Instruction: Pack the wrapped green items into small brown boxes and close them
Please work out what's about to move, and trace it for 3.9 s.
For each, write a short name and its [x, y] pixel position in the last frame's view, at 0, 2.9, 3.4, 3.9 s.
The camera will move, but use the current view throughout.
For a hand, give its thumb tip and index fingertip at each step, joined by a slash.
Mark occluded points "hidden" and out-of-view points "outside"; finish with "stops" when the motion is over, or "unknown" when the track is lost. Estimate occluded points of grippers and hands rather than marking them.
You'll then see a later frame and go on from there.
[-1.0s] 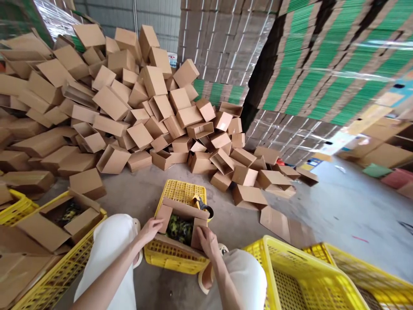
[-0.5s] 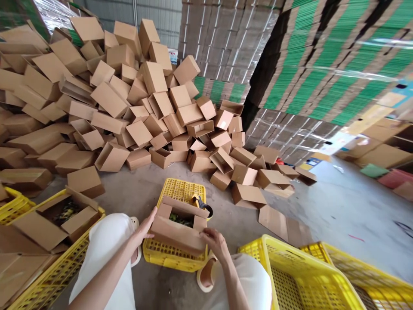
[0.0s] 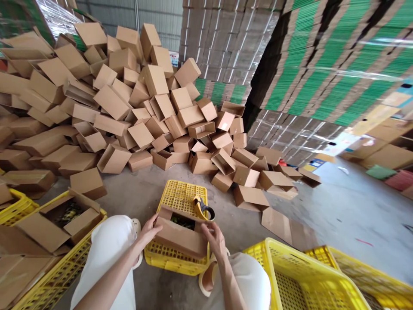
small brown cardboard box with wrapped green items: [181, 232] [175, 233] [184, 230] [177, 224]
left hand: [164, 225]/[160, 212] [158, 222]/[159, 213] [164, 238]/[161, 244] [153, 222]/[145, 215]

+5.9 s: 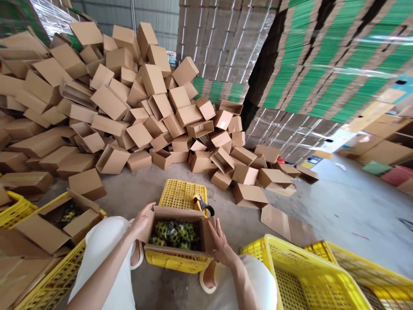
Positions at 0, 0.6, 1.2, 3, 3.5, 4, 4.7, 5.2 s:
right hand: [212, 252]/[209, 223] [203, 242]/[199, 227] [192, 237]/[191, 217] [202, 248]/[206, 227] [194, 257]/[197, 223] [195, 231]/[199, 211] [202, 233]/[197, 232] [199, 247]/[198, 232]

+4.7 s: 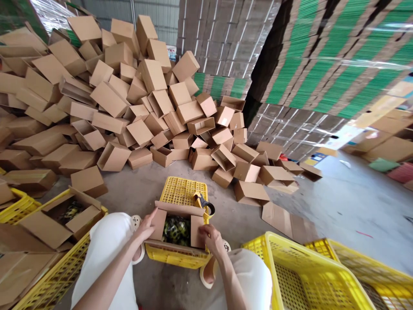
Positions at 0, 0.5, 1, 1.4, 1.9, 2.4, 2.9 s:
left hand: [152, 228]/[157, 209] [155, 220]/[156, 208] [158, 224]/[157, 208] [159, 223]/[150, 207] [158, 223]/[156, 212] [158, 222]/[157, 212] [163, 225]/[159, 212]
right hand: [202, 230]/[197, 229] [199, 243]/[198, 229] [198, 229]/[200, 209] [199, 226]/[196, 230] [199, 226]/[202, 217] [195, 225]/[196, 215] [196, 225]/[200, 216]

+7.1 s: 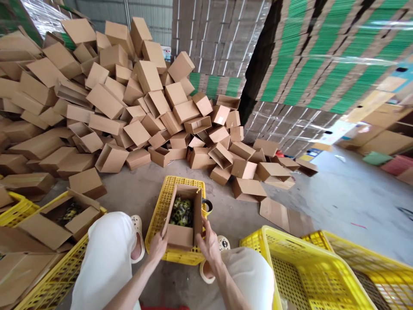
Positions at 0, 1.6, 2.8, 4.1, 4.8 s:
small brown cardboard box with wrapped green items: [183, 216] [176, 220] [176, 225] [179, 228] [174, 227]
right hand: [200, 234]/[200, 216] [203, 225]/[201, 224] [198, 224]/[199, 211] [193, 226]/[203, 221] [192, 230]/[200, 214]

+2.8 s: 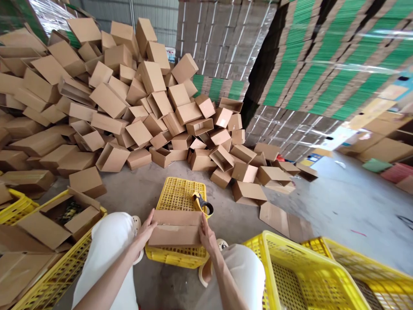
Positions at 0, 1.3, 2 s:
right hand: [199, 228]/[200, 214] [194, 230]/[203, 225] [193, 233]/[201, 218]

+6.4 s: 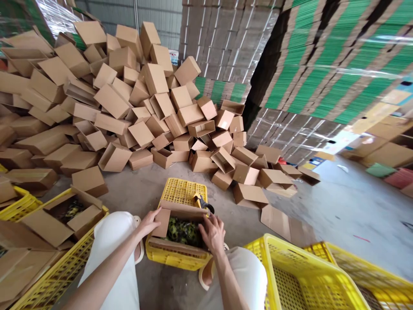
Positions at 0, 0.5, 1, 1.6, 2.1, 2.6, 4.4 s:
right hand: [202, 225]/[203, 214] [210, 244]/[201, 235] [205, 237]/[203, 229] [203, 226]/[201, 219] [202, 228]/[200, 226] [206, 229]/[205, 228] [211, 230]/[210, 219]

